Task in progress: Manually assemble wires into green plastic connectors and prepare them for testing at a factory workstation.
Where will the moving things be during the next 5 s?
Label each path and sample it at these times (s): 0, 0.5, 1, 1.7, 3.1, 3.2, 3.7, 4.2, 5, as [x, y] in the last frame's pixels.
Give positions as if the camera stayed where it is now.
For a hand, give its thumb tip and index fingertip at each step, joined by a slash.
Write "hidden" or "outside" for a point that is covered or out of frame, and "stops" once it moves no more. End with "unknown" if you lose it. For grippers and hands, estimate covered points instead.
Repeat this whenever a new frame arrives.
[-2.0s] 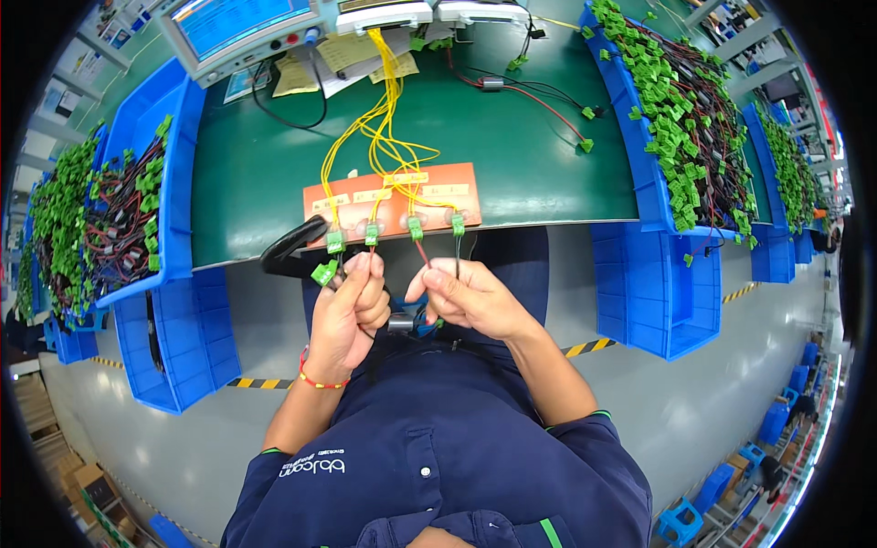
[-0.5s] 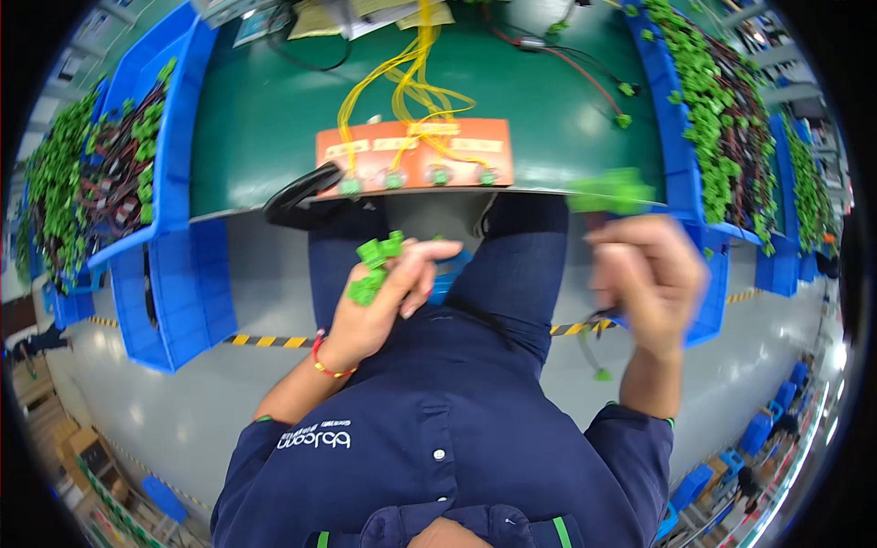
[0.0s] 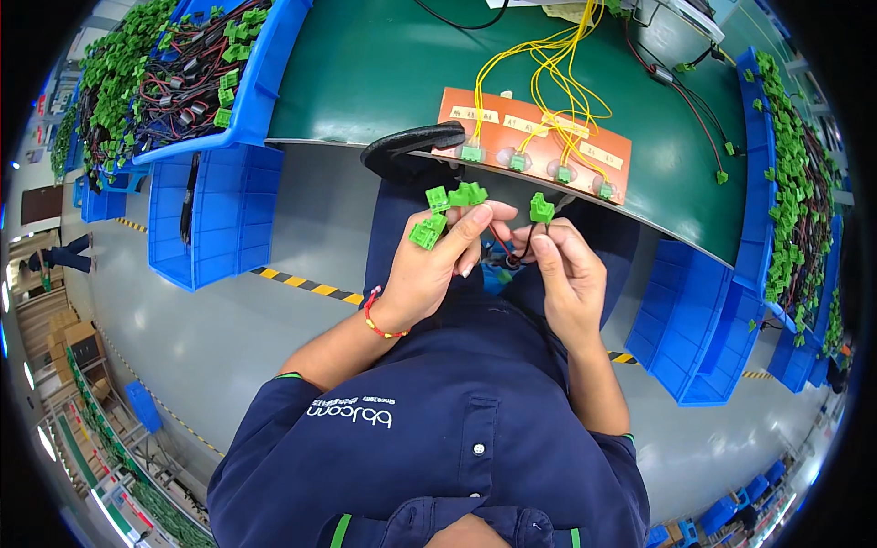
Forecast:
bunch of wire harnesses with green connectors: [441, 215] [466, 196] [475, 197] [452, 246] [453, 231] [455, 241] [409, 224] [433, 205] [467, 249]
red-black wire harness with green connectors: [518, 253] [512, 255] [538, 270] [508, 232] [483, 236] [484, 246] [492, 243] [495, 229] [500, 222]
left hand: [486, 211]/[509, 213] [499, 186]/[528, 208] [498, 179]/[530, 189] [490, 228]/[504, 213] [473, 256]/[500, 232] [476, 268]/[501, 253] [445, 218]/[456, 211] [453, 194]/[459, 213] [508, 257]/[522, 238]
right hand: [534, 242]/[523, 239] [536, 279]/[523, 268] [580, 286]/[568, 271] [513, 246]/[512, 230] [520, 238]/[488, 246] [535, 237]/[510, 237] [561, 232]/[536, 228] [544, 245]/[543, 242] [533, 260]/[518, 260]

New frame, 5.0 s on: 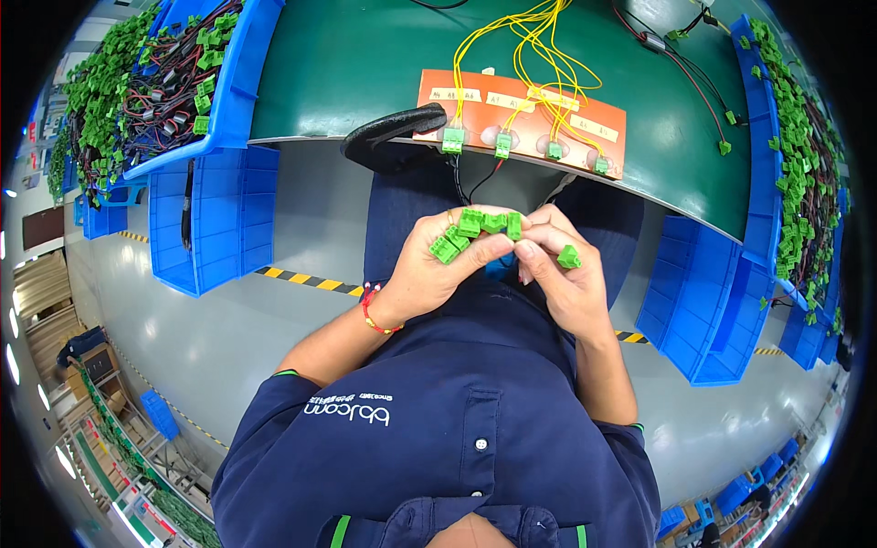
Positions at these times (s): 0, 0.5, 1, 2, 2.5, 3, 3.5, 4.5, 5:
bunch of wire harnesses with green connectors: [459, 236] [355, 184] [448, 232] [490, 245] [431, 224] [480, 248] [479, 243] [437, 181] [406, 238]
red-black wire harness with green connectors: [491, 205] [498, 224] [493, 212] [521, 217] [500, 214] [503, 221] [503, 215] [525, 230] [486, 280]
left hand: [502, 242]/[517, 221] [361, 175]/[408, 171] [489, 228]/[503, 231] [520, 242]/[531, 239] [459, 216]/[468, 214] [515, 256]/[528, 256] [510, 253]/[525, 257] [471, 163]/[510, 173] [441, 234]/[456, 269]
right hand: [529, 243]/[514, 245] [628, 247]/[618, 203] [560, 188]/[541, 189] [575, 208]/[548, 206] [599, 196]/[577, 190] [602, 195]/[577, 193] [543, 279]/[525, 255] [592, 230]/[578, 216] [524, 297]/[499, 290]

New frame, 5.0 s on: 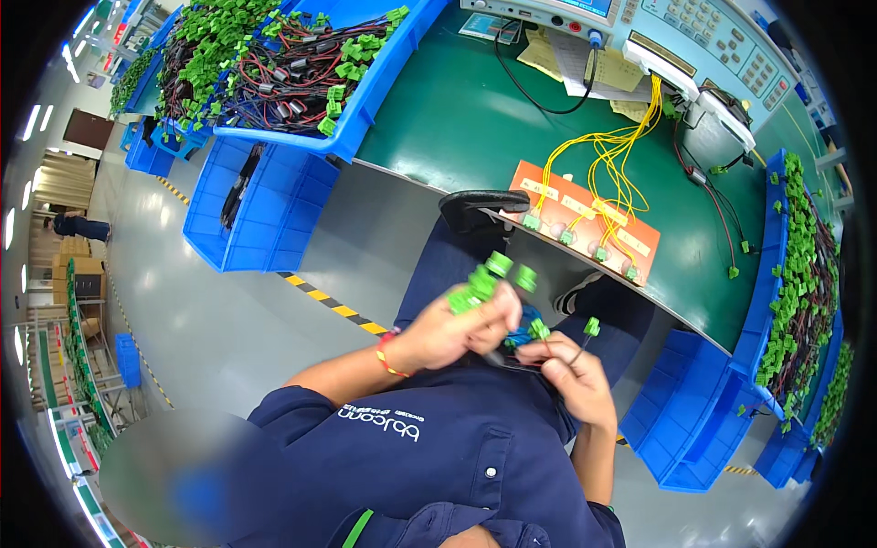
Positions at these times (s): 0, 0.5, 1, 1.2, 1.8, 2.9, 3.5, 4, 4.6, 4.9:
bunch of wire harnesses with green connectors: [473, 290] [133, 104] [307, 75] hidden hidden hidden hidden hidden hidden hidden
red-black wire harness with green connectors: [521, 342] [183, 95] hidden hidden hidden hidden hidden hidden hidden hidden
red-black wire harness with green connectors: hidden hidden hidden hidden hidden hidden [583, 344] [565, 330] [552, 314] [557, 308]
right hand: [544, 364]/[525, 355] [520, 355]/[510, 337] [693, 345]/[688, 326] [816, 314]/[813, 299] [815, 260]/[822, 253] unknown

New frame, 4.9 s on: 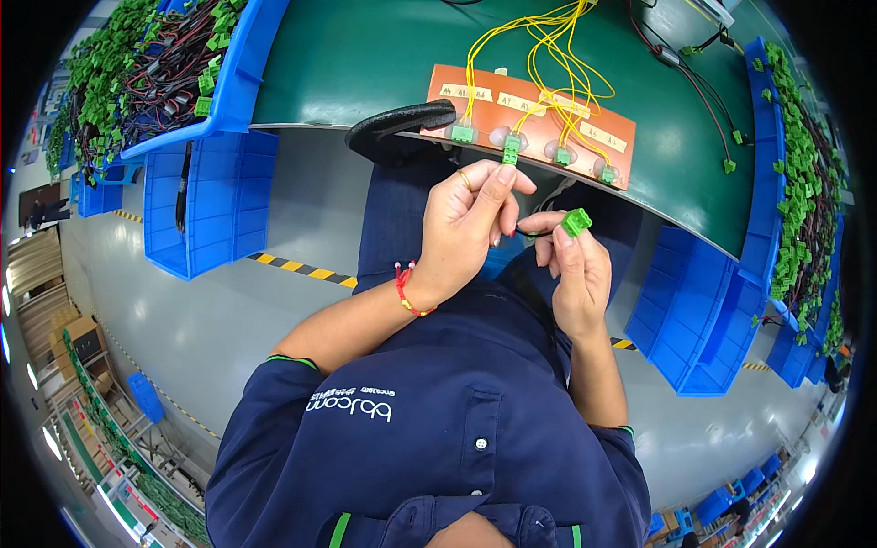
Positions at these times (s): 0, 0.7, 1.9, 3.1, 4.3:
red-black wire harness with green connectors: [521, 230] [494, 218] [484, 247] [502, 228] [531, 222]
left hand: [507, 170]/[529, 192] [486, 215]/[498, 189] [488, 240]/[499, 251] [497, 249]/[518, 261] [544, 255]/[555, 258]
right hand: [564, 229]/[532, 231] [488, 239]/[489, 219] [555, 213]/[524, 206] [562, 189]/[526, 193] [601, 220]/[575, 214]

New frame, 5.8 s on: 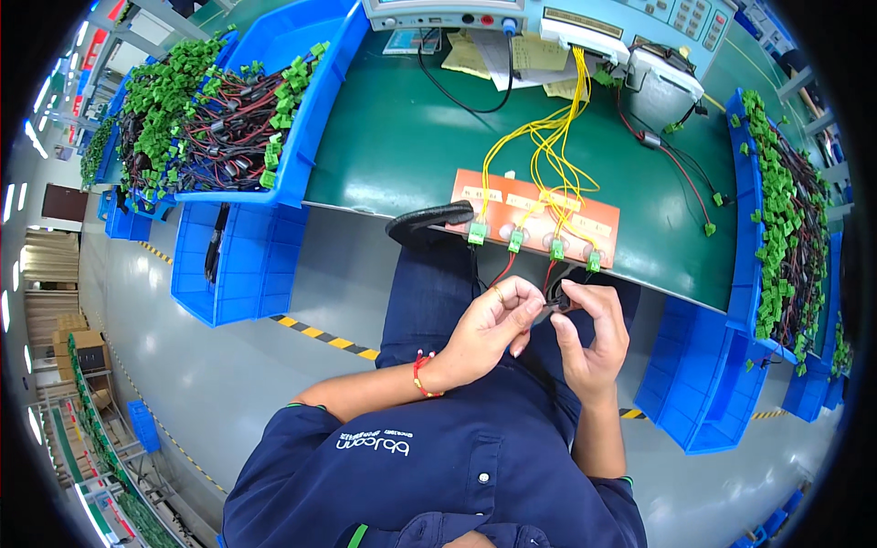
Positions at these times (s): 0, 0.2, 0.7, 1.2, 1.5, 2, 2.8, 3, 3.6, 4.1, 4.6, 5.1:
red-black wire harness with green connectors: [537, 299] [528, 294] [532, 297] [489, 315] [480, 337] [457, 321] [477, 318] [462, 321] [472, 319] [473, 296] [446, 291] [473, 269]
red-black wire harness with green connectors: hidden hidden hidden hidden hidden hidden hidden hidden hidden [554, 329] [522, 321] [522, 327]
left hand: [537, 303]/[541, 309] [542, 328]/[549, 323] [489, 265]/[505, 262] [475, 286]/[480, 312] [477, 324]/[488, 340] [491, 318]/[511, 339] [508, 315]/[520, 337] [495, 316]/[508, 337] [506, 313]/[517, 336] [509, 286]/[534, 291] [478, 276]/[511, 257] [505, 257]/[537, 269]
right hand: [551, 315]/[569, 284] [552, 304]/[560, 280] [581, 295]/[581, 276] [529, 335]/[509, 344] [698, 319]/[696, 288] [796, 185]/[796, 172] stops

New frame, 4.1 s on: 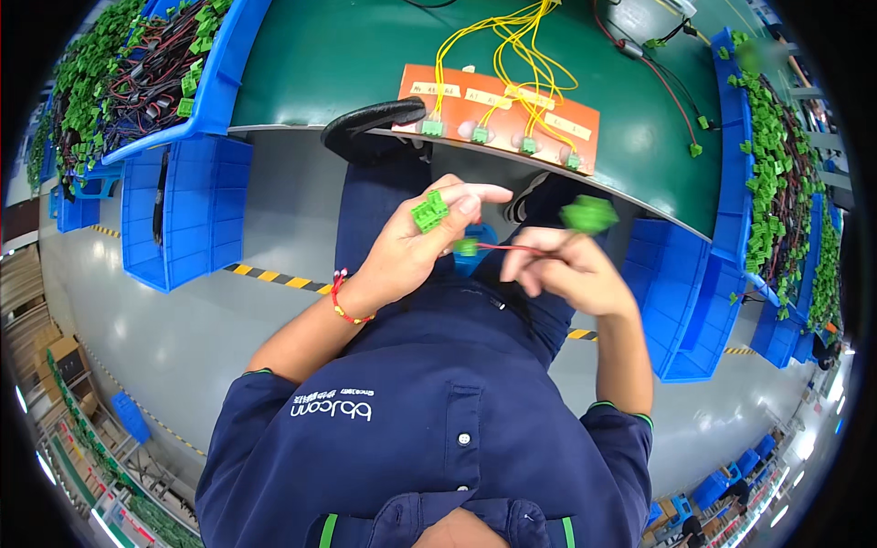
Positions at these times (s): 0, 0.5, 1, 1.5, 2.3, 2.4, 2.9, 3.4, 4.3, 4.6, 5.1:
red-black wire harness with green connectors: [430, 211] [398, 208] [429, 181] [433, 182] [397, 212] [416, 235] [392, 183] [392, 195] [429, 242] [431, 254] [430, 258]
red-black wire harness with green connectors: [528, 248] [490, 239] [491, 246] [499, 250] [474, 219] [471, 204] [442, 210] [444, 194] [458, 233] [455, 242] [455, 246]
left hand: [473, 197]/[503, 203] [435, 187]/[473, 166] [466, 165]/[504, 179] [462, 162]/[492, 183] [439, 181]/[461, 173] [451, 202]/[467, 192] [432, 157]/[449, 182] [425, 181]/[439, 170] [470, 242]/[468, 233] [478, 257]/[481, 259] [481, 264]/[485, 270]
right hand: [538, 268]/[515, 268] [489, 228]/[465, 237] [511, 242]/[488, 230] [541, 251]/[521, 240] [501, 214]/[475, 213] [478, 212]/[459, 210] [450, 254]/[443, 219] [474, 231]/[440, 244] [521, 194]/[494, 202] [525, 177]/[496, 217] [529, 173]/[527, 219]

